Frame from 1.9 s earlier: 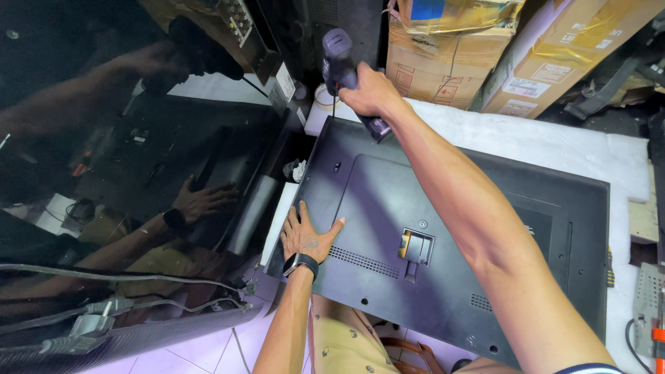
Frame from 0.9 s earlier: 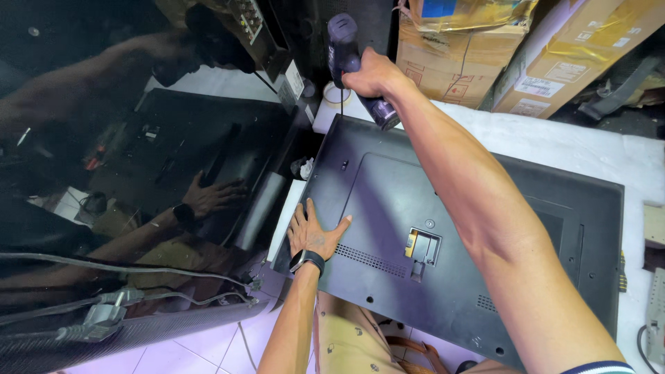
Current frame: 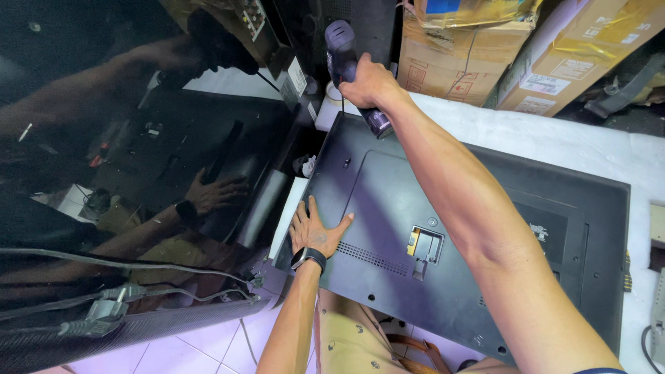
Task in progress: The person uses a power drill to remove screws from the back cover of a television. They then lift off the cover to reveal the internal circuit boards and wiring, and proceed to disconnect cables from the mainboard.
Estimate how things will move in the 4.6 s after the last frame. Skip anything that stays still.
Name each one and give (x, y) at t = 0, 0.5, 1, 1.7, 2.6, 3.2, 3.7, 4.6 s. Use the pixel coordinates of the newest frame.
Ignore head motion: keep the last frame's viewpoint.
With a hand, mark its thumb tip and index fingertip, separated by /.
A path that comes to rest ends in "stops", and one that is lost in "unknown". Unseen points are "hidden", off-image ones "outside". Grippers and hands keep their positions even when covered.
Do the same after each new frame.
dark blue cordless drill: (347, 68) (346, 65) (358, 63) (351, 55) (348, 41) (356, 52) (398, 84) (503, 232)
left hand: (352, 216)/(310, 198) (352, 216)/(309, 197) (351, 216)/(309, 198) (352, 217)/(310, 198) (353, 216)/(310, 198) (352, 216)/(309, 198) (352, 215)/(310, 198) (311, 202)/(289, 211)
right hand: (344, 86)/(363, 70) (344, 82)/(364, 69) (353, 79)/(372, 66) (349, 74)/(367, 62) (347, 62)/(358, 60) (352, 75)/(365, 70) (387, 103)/(396, 88) (476, 233)/(483, 232)

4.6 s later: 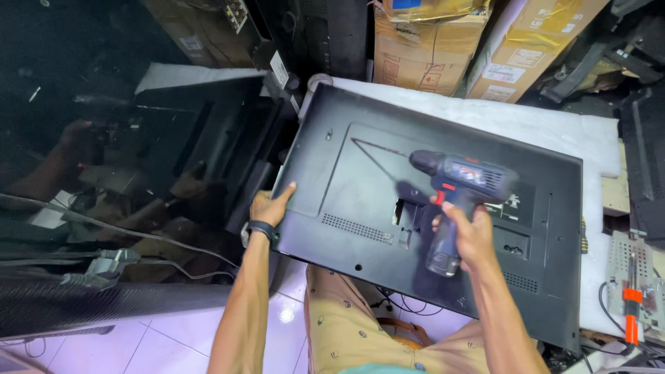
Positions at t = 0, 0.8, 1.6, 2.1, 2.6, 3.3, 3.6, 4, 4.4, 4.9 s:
dark blue cordless drill: (463, 191) (552, 243) (655, 175) (651, 166) (648, 170) (664, 173) outside stops
black plastic TV back cover: (428, 197) (430, 221) (428, 220) (428, 219) (432, 220) (428, 219) (429, 219) (436, 216) (460, 245) (478, 281)
left hand: (295, 185)/(276, 197) (296, 219)/(281, 229) (294, 218)/(279, 230) (293, 217)/(280, 230) (294, 216)/(282, 229) (293, 216)/(280, 228) (289, 219)/(278, 226) (290, 216)/(277, 223) (290, 248)/(280, 247) (299, 226)/(296, 227)
right hand: (443, 199)/(450, 199) (517, 252)/(524, 251) (635, 177)/(652, 174) (629, 175)/(653, 183) (627, 173)/(644, 179) (619, 174)/(660, 194) (582, 230)/(605, 243) (578, 243)/(603, 255) outside/(641, 304) outside

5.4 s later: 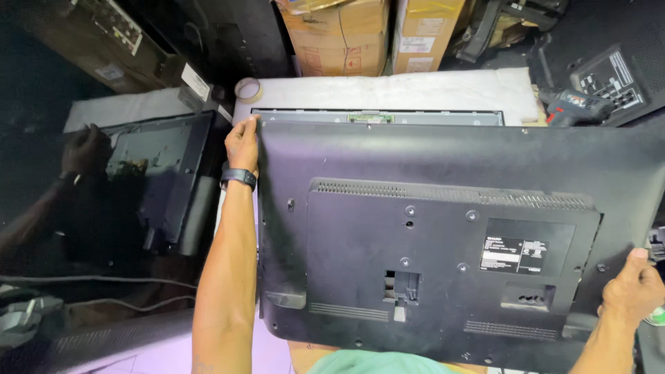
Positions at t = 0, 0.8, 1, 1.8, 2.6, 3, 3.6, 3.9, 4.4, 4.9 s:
black plastic TV back cover: (442, 244) (439, 244) (438, 244) (436, 244) (403, 245) (401, 250) (426, 208) (449, 177) (465, 173) (473, 88)
left hand: (250, 116)/(260, 117) (255, 111)/(255, 118) (254, 118)/(255, 116) (248, 122)/(249, 125) (356, 196)/(357, 201) (353, 216)/(356, 214) (369, 309)/(366, 329) (370, 274)/(377, 289) (369, 275)/(377, 291) (357, 214)/(354, 216)
right hand: (644, 249)/(629, 286) (637, 245)/(617, 275) (635, 246)/(620, 282) (630, 243)/(617, 281) (584, 241)/(574, 263) (597, 255)/(577, 266) (655, 260)/(608, 242) (638, 264)/(595, 250) (636, 278)/(601, 260) (562, 219)/(529, 199)

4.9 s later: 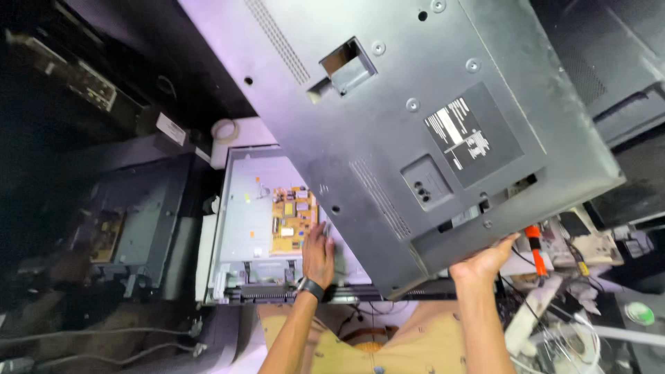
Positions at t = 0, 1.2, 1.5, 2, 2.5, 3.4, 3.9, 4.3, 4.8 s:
black plastic TV back cover: (421, 114) outside hidden hidden hidden hidden hidden hidden hidden
left hand: (332, 240)/(330, 242) (336, 246)/(336, 250) (336, 245)/(336, 253) (370, 242)/(373, 256) (450, 249)/(459, 246) (326, 280)/(321, 268) (308, 260)/(274, 229) stops
right hand: (515, 226)/(486, 210) outside (374, 16)/(373, 28) (376, 253)/(370, 238) (493, 243)/(490, 237) (571, 245)/(570, 234) (422, 238)/(433, 221) (414, 242)/(424, 226) (406, 244)/(417, 227)

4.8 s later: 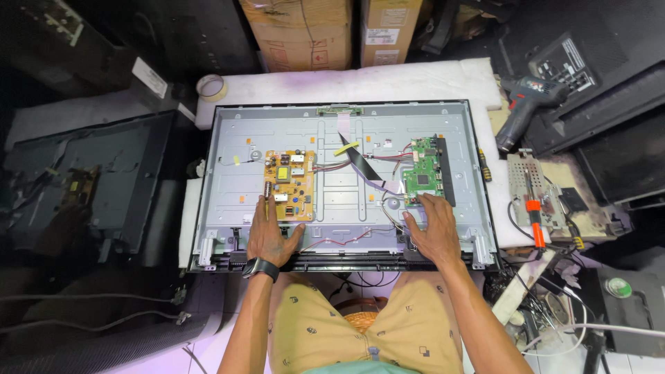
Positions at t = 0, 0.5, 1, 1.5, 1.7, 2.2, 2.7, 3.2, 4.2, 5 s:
left hand: (303, 228)/(272, 198) (303, 226)/(273, 197) (302, 226)/(272, 197) (301, 227)/(272, 198) (300, 227)/(272, 198) (301, 227)/(272, 198) (300, 227)/(271, 199) (297, 227)/(251, 200) (284, 226)/(251, 202) (284, 224)/(260, 204)
right hand: (406, 216)/(418, 198) (417, 213)/(431, 194) (416, 214)/(424, 198) (404, 219)/(405, 209) (388, 223)/(387, 209) (380, 222)/(381, 209) (378, 221)/(381, 213) (374, 229)/(381, 209) stops

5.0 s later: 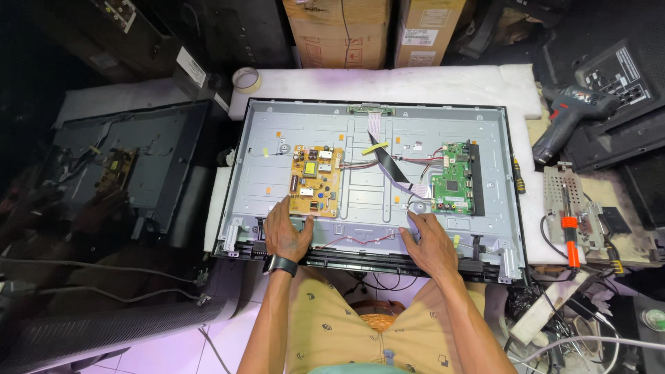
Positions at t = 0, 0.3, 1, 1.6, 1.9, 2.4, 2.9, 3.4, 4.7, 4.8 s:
left hand: (309, 219)/(287, 197) (309, 218)/(287, 197) (307, 218)/(288, 198) (307, 218)/(288, 197) (308, 218)/(288, 197) (306, 220)/(286, 197) (352, 276)/(340, 249) (359, 274)/(339, 237) (378, 251)/(375, 227) (382, 246)/(381, 230)
right hand: (403, 230)/(409, 214) (404, 231)/(410, 214) (407, 229)/(408, 216) (345, 199)/(348, 197) (348, 215)/(349, 201) (345, 240)/(345, 212) (343, 238)/(344, 212) (343, 239)/(344, 212) (413, 232)/(413, 220) (418, 231)/(419, 220)

